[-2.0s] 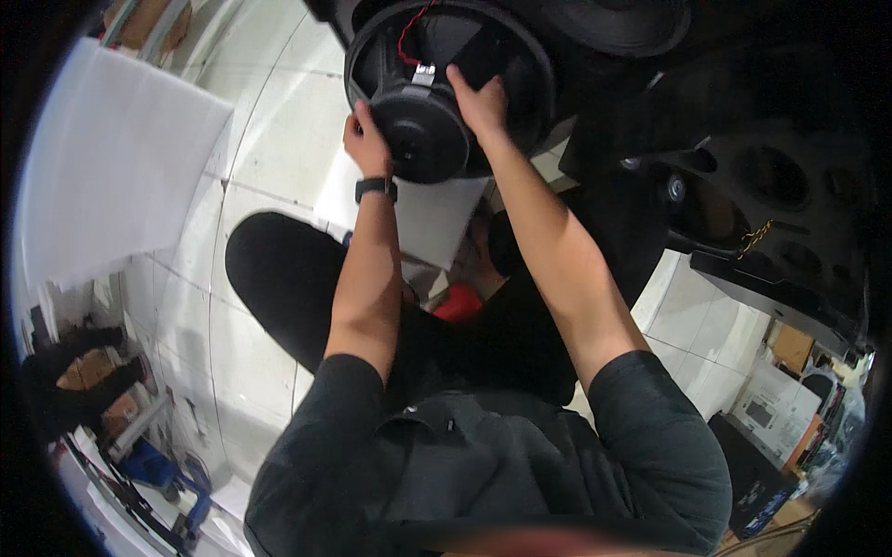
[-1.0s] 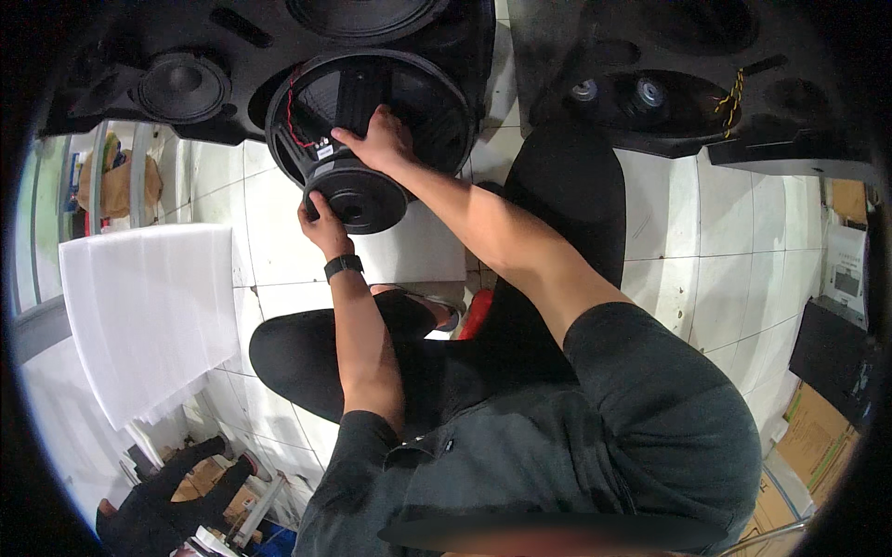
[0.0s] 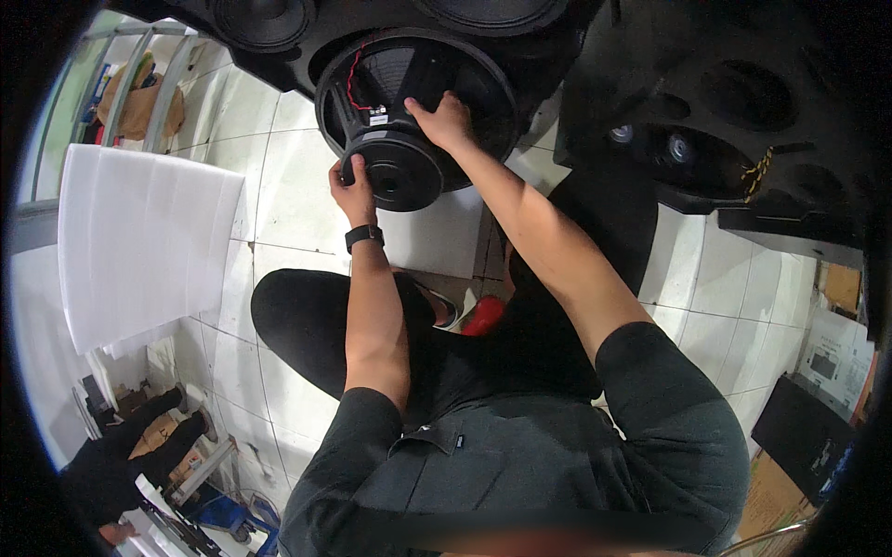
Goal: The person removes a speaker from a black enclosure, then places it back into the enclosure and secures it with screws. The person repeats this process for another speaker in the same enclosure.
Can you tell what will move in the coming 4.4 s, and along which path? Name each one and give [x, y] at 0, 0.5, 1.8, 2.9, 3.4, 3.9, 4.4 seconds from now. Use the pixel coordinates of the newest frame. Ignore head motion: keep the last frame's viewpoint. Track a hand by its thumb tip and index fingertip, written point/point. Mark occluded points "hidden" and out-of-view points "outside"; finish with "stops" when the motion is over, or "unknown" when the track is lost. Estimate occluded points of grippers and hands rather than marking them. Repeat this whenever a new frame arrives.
left hand: [358, 155]/[349, 159] [361, 155]/[355, 160] [352, 161]/[341, 165] [380, 230]/[376, 228] [401, 251]/[398, 246] [546, 186]/[545, 184] [510, 223]/[494, 218]
right hand: [403, 104]/[443, 98] [414, 113]/[436, 107] [422, 107]/[454, 110] [417, 188]/[440, 157] [426, 256]/[429, 216] [695, 294]/[684, 258] [720, 276]/[719, 263]

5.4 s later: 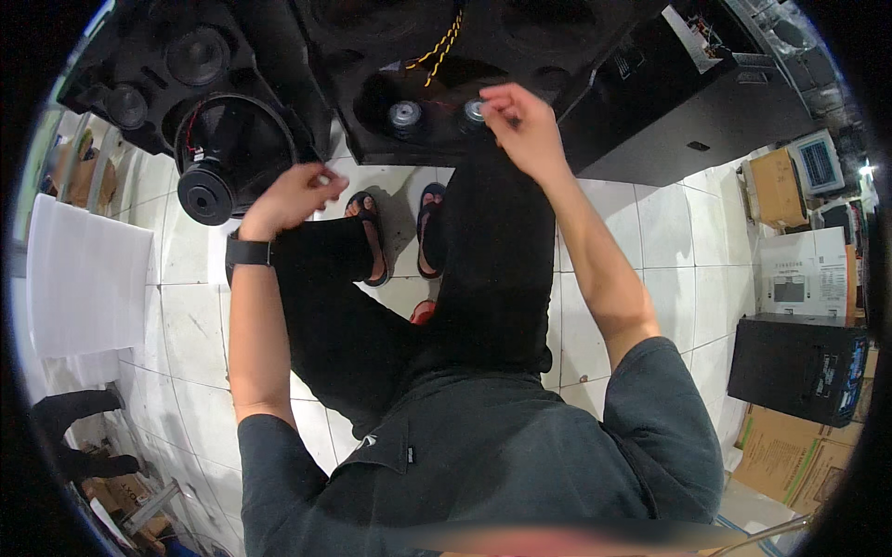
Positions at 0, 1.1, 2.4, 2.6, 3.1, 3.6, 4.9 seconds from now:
left hand: [349, 172]/[338, 179] [407, 20]/[390, 6] [440, 89]/[424, 62] [420, 118]/[407, 104] outside unknown
right hand: [483, 113]/[483, 99] [512, 33]/[517, 22] unknown

